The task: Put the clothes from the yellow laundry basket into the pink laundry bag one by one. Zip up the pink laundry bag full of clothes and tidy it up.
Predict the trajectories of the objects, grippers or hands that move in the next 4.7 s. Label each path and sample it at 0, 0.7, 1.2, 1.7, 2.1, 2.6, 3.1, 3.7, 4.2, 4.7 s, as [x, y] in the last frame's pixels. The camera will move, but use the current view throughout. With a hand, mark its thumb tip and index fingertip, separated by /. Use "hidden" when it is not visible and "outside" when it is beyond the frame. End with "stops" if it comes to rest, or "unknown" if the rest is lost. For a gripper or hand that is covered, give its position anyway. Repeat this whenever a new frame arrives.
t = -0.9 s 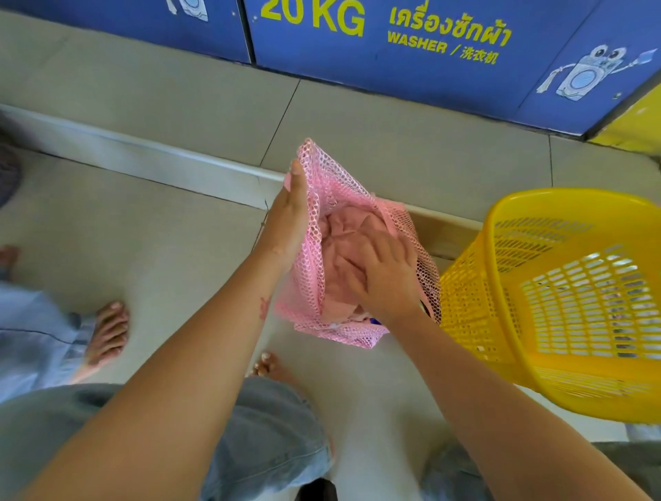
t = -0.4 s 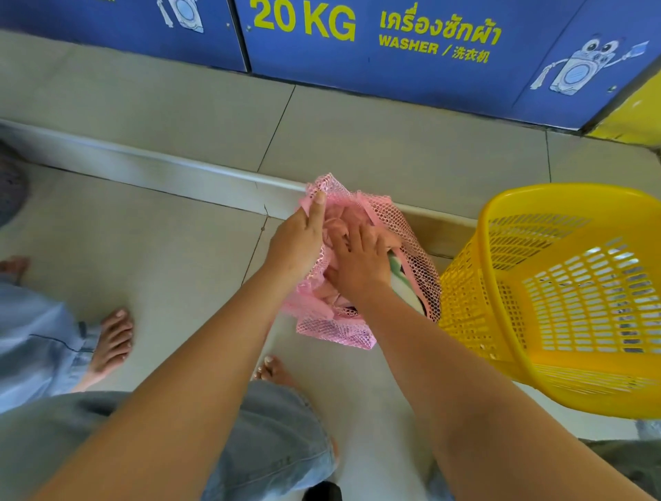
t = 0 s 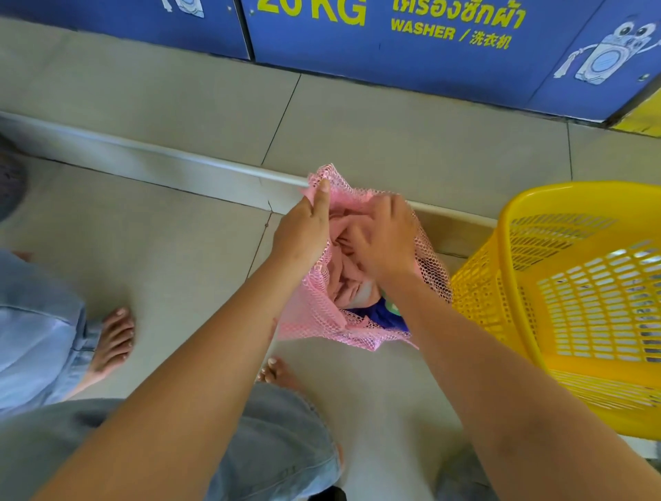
pink mesh laundry bag: [353, 269] [358, 273] [363, 263] [372, 285] [371, 282] [370, 284] [360, 268] [341, 283] [344, 257] [344, 261]
left hand: [321, 179]/[320, 193] [346, 187]/[342, 217] [356, 277]/[338, 254] [393, 182]/[382, 201] [381, 182]/[381, 193] [377, 177]/[376, 187] [339, 137]/[353, 154] [393, 231]/[368, 261] [336, 140]/[336, 149] [386, 240]/[375, 268]
right hand: [359, 220]/[367, 208] [394, 205]/[387, 196] [425, 179]/[421, 157] [403, 199]/[400, 194] [397, 191]/[386, 187] [407, 186]/[403, 186] [405, 228]/[393, 214] [396, 243]/[395, 247] [398, 263]/[394, 259] [392, 262]/[392, 259]

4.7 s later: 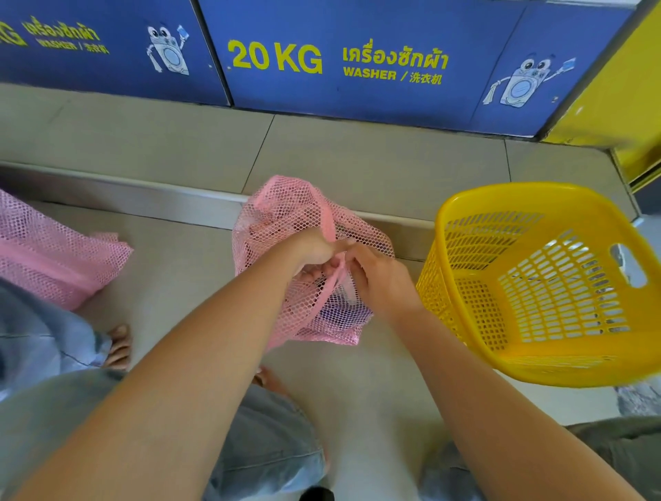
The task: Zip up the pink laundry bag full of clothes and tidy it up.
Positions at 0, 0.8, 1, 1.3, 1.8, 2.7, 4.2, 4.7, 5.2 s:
pink mesh laundry bag: [310, 263] [309, 262] [305, 268] [300, 264] [299, 256] [335, 235] [327, 294] [330, 226] [392, 24]
left hand: [346, 244]/[337, 268] [315, 264]/[310, 273] [283, 238]/[265, 237] [305, 251]/[262, 239] [319, 272]/[314, 255] [252, 111]/[257, 114] [279, 257]/[294, 281] [279, 186]/[286, 200] outside
right hand: [350, 260]/[351, 259] [347, 302]/[350, 303] [353, 262]/[360, 257] [347, 248]/[358, 224] [323, 223]/[309, 208] [390, 105]/[400, 119] [320, 254]/[330, 241] [358, 196]/[365, 180] outside

